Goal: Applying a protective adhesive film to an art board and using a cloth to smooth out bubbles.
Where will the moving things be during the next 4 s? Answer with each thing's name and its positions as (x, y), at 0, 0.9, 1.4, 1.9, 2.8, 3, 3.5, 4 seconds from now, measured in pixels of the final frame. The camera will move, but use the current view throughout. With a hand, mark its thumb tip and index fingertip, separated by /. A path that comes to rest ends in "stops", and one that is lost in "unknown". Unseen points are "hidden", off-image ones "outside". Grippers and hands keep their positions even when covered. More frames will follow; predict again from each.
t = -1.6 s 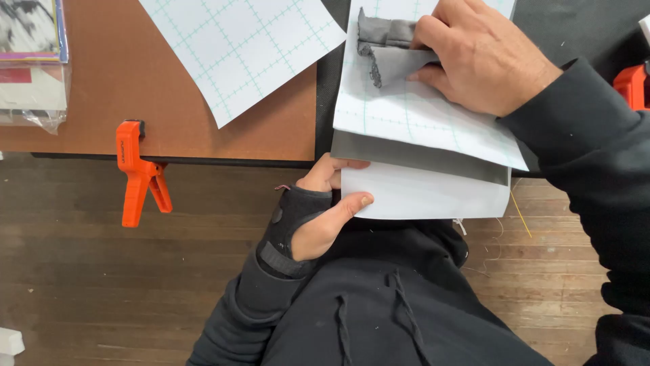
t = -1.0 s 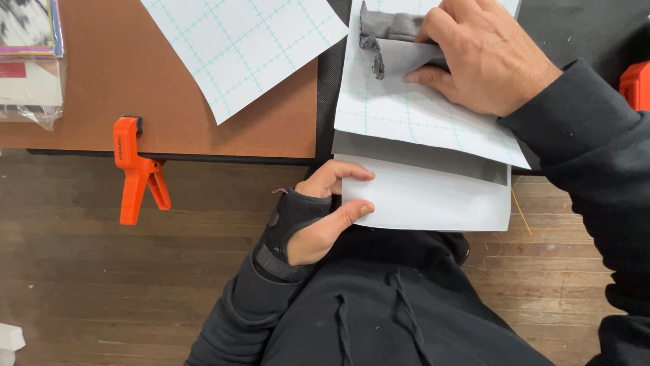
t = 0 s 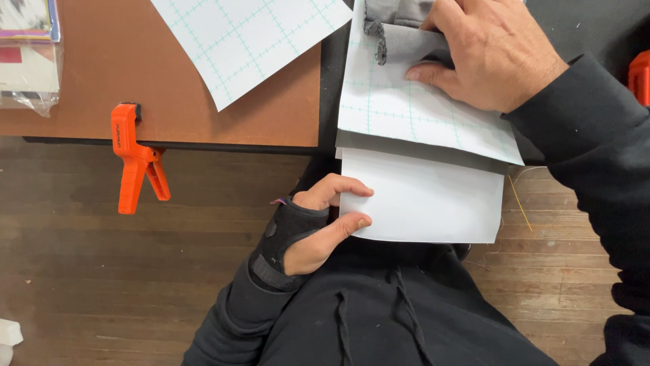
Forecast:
grey cloth: (404, 30) (405, 41) (405, 48) (406, 56) (407, 60) (406, 61) hidden hidden
white film backing paper: (421, 201) (418, 211) (416, 217) (415, 221) (412, 233) (411, 236) (409, 243) (408, 251)
left hand: (363, 220)/(364, 194) (362, 241)/(362, 214) (358, 252)/(360, 225) (357, 262)/(359, 234) (352, 279)/(355, 254) (351, 283)/(354, 258) (350, 293)/(353, 267) (348, 304)/(350, 278)

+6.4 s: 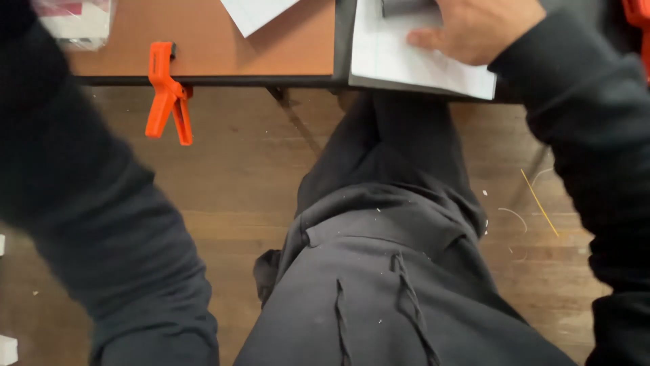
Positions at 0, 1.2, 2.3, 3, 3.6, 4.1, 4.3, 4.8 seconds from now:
grey cloth: hidden outside outside (442, 36) (442, 36) (442, 36) (442, 36) (416, 20)
white sheet with green grid: (425, 53) (426, 13) outside (420, 1) (491, 31) outside outside outside
grey art board with cartoon face: (421, 88) (429, 5) outside (421, 9) (484, 44) (455, 6) outside outside
left hand: (272, 163)/(258, 130) (365, 92)/(381, 65) (362, 78)/(367, 66) (387, 138)/(383, 122) outside unknown

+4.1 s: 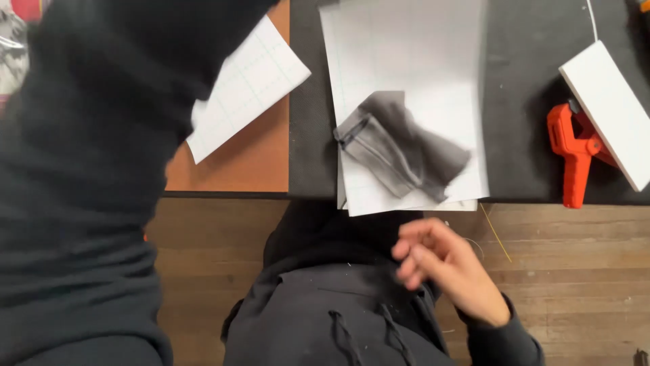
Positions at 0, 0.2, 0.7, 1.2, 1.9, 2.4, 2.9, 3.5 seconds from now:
grey cloth: (403, 147) (403, 147) (379, 124) (376, 113) (351, 49) (355, 92) (374, 57) (394, 18)
white sheet with green grid: (416, 112) (403, 90) (399, 79) stops
grey art board with cartoon face: (415, 117) (405, 100) stops
right hand: (420, 247)/(408, 233) (440, 250)/(440, 235) (380, 157)/(387, 103) (373, 145)/(375, 97) (356, 71)/(340, 43) (375, 117)/(347, 94) unknown

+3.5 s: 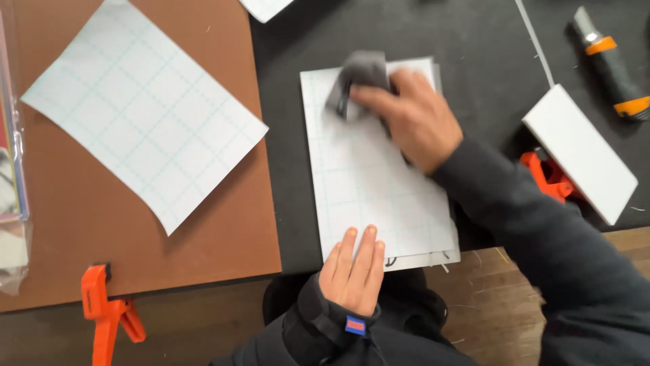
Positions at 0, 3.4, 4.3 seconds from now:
grey cloth: (361, 83) (461, 82) (458, 85)
left hand: (369, 252)/(375, 237) (410, 244)/(413, 231) (408, 242)/(411, 232)
right hand: (384, 105)/(359, 88) (455, 83)/(477, 85) (467, 57)/(467, 64)

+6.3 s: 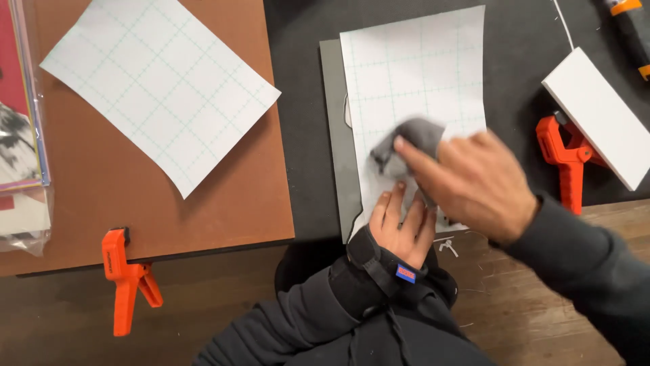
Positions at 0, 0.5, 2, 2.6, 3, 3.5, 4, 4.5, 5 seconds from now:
grey cloth: (411, 147) outside (402, 65) (411, 144) outside (420, 170) (428, 171) (393, 35) (434, 13)
white sheet with green grid: (416, 117) (416, 117) (416, 117) (416, 117) (416, 117) (436, 131) (422, 107) (421, 115) (421, 115)
right hand: (425, 152)/(407, 126) outside (402, 95)/(391, 62) (414, 163)/(400, 134) (391, 26)/(389, 5) (432, 198)/(408, 165) (438, 200)/(422, 170) (396, 65)/(387, 39) unknown

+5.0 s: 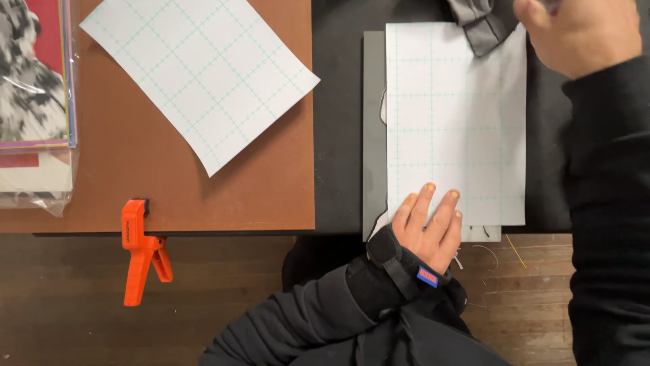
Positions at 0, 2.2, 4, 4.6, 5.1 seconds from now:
grey cloth: (485, 20) (429, 73) outside hidden hidden
white sheet with green grid: (456, 124) (456, 124) (456, 124) (416, 127) (423, 167)
grey art board with cartoon face: (432, 136) (432, 136) (432, 136) (427, 140) (437, 172)
left hand: (448, 223)/(452, 211) (400, 232)/(406, 216) (399, 229)/(405, 209) (416, 96)/(405, 66) (410, 102)/(401, 78)

